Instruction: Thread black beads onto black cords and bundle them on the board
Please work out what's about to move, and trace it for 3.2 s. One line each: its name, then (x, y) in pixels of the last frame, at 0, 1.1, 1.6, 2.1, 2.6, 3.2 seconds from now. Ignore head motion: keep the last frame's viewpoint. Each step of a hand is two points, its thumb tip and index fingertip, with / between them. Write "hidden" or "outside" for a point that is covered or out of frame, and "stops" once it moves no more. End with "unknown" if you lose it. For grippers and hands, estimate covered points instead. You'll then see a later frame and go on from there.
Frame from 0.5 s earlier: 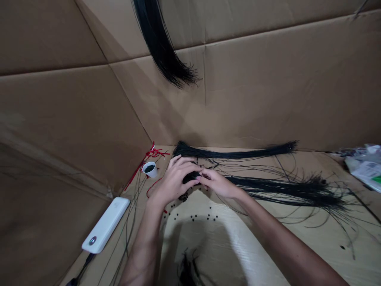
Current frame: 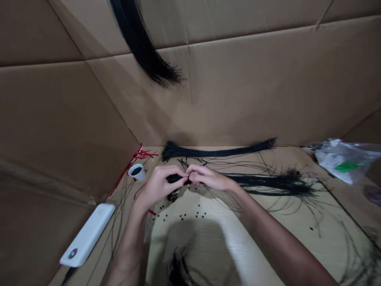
small bunch of beaded black cords: (211, 176) (179, 139) (186, 88) (169, 84) (190, 79) (182, 124)
left hand: (188, 180)/(188, 183) (69, 120)/(61, 117) unknown
right hand: (186, 178)/(187, 180) (233, 156)/(239, 160) (208, 144)/(218, 146) (219, 115)/(243, 119) (241, 119)/(269, 116) (267, 169)/(284, 169)

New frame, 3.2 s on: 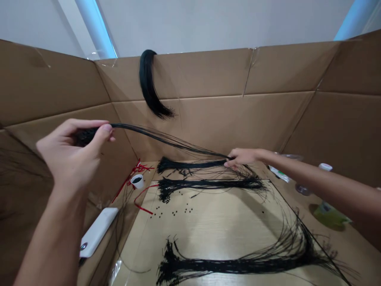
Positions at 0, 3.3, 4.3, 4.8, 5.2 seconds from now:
small bunch of beaded black cords: (176, 143) hidden (226, 96) (227, 219) (237, 257)
thick loose bundle of beaded black cords: (235, 265) (235, 265) (235, 265) (235, 265) (245, 260)
right hand: (224, 168)/(236, 169) (238, 185)/(233, 155) (241, 130)/(258, 137) unknown

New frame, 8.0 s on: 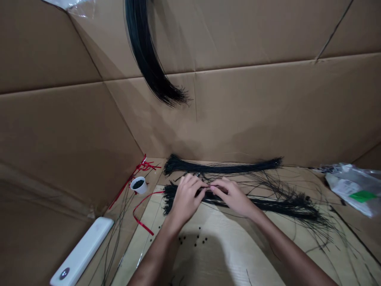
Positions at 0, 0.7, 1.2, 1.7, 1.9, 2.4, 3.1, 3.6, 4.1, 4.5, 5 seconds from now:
small bunch of beaded black cords: (229, 184) (233, 173) (234, 177) (235, 168) (234, 168) (229, 173) (226, 177) (229, 172) (224, 174) (225, 174) (229, 171)
left hand: (206, 189)/(208, 189) (202, 185)/(203, 188) (204, 176)/(205, 173) (206, 182)/(210, 183) (207, 174)/(208, 174) (205, 174)/(204, 173) (207, 173)/(207, 173) (196, 177)/(197, 177) (202, 176)/(201, 178) (190, 169)/(191, 172) (198, 179)/(198, 181)
right hand: (212, 187)/(210, 190) (218, 170)/(220, 176) (219, 170)/(219, 177) (228, 160)/(226, 167) (226, 160)/(225, 166) (217, 167)/(217, 175) (213, 172)/(213, 179) (221, 165)/(219, 172) (214, 169)/(213, 174) (217, 168)/(217, 175) (220, 165)/(221, 171)

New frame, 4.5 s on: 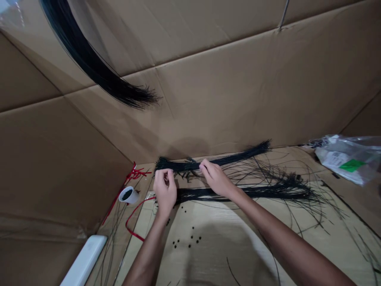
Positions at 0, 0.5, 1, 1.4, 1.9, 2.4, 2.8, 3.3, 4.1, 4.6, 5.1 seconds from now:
small bunch of beaded black cords: (211, 171) (214, 166) (211, 171) (214, 164) (207, 170) (213, 169) (207, 177) (201, 190) (211, 170) (209, 168) (206, 191)
left hand: (175, 172)/(177, 174) (187, 180)/(188, 181) (184, 172)/(183, 172) (187, 175)/(188, 177) (190, 182)/(191, 183) (195, 193)/(186, 200) (191, 211)/(192, 216) (188, 202)/(188, 197) (181, 177)/(181, 179) (187, 180)/(188, 182) (189, 195)/(191, 195)
right hand: (201, 166)/(203, 173) (204, 163)/(206, 169) (201, 167)/(203, 175) (207, 160)/(209, 168) (199, 167)/(201, 174) (202, 166)/(205, 172) (195, 175)/(200, 182) (188, 189)/(193, 195) (201, 165)/(203, 173) (199, 165)/(202, 173) (190, 188)/(194, 198)

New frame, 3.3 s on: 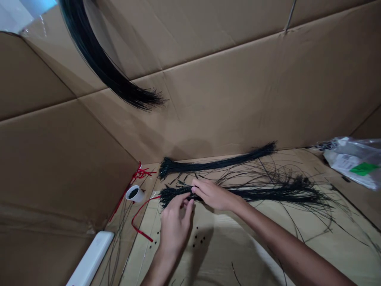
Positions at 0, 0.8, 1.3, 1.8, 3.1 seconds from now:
small bunch of beaded black cords: (205, 190) (215, 170) (213, 168) (210, 191) (187, 169)
left hand: (192, 201)/(192, 197) (186, 176)/(185, 179) (192, 180)/(192, 182) (194, 194)/(196, 195) (87, 180)/(84, 190)
right hand: (193, 188)/(197, 194) (205, 165)/(207, 174) (204, 165)/(206, 173) (195, 187)/(198, 197) (238, 177)/(253, 185)

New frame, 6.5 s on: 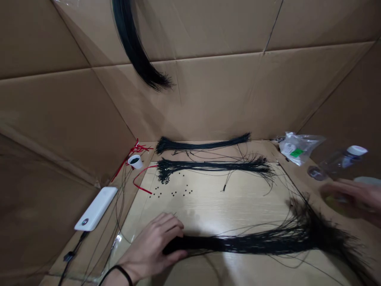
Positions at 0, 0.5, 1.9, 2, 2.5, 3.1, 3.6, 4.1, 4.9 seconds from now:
small bunch of beaded black cords: hidden (226, 178) (204, 149) (203, 149) (200, 154) (200, 139) (200, 142) (208, 137) (212, 144)
thick loose bundle of beaded black cords: (247, 243) (233, 237) stops
left hand: (184, 245)/(182, 240) (184, 208)/(183, 211) (193, 155)/(192, 156) (193, 155)/(193, 156) (176, 151)/(176, 154) (177, 147)/(177, 147) (175, 152)/(175, 151) (182, 153)/(183, 154) (196, 146)/(198, 144)
right hand: (314, 199)/(303, 191) (227, 181)/(223, 185) (200, 148)/(201, 151) (199, 148)/(198, 152) (196, 153)/(198, 158) (191, 137)/(192, 142) (196, 140)/(197, 146) (200, 135)/(200, 141) (198, 141)/(202, 150)

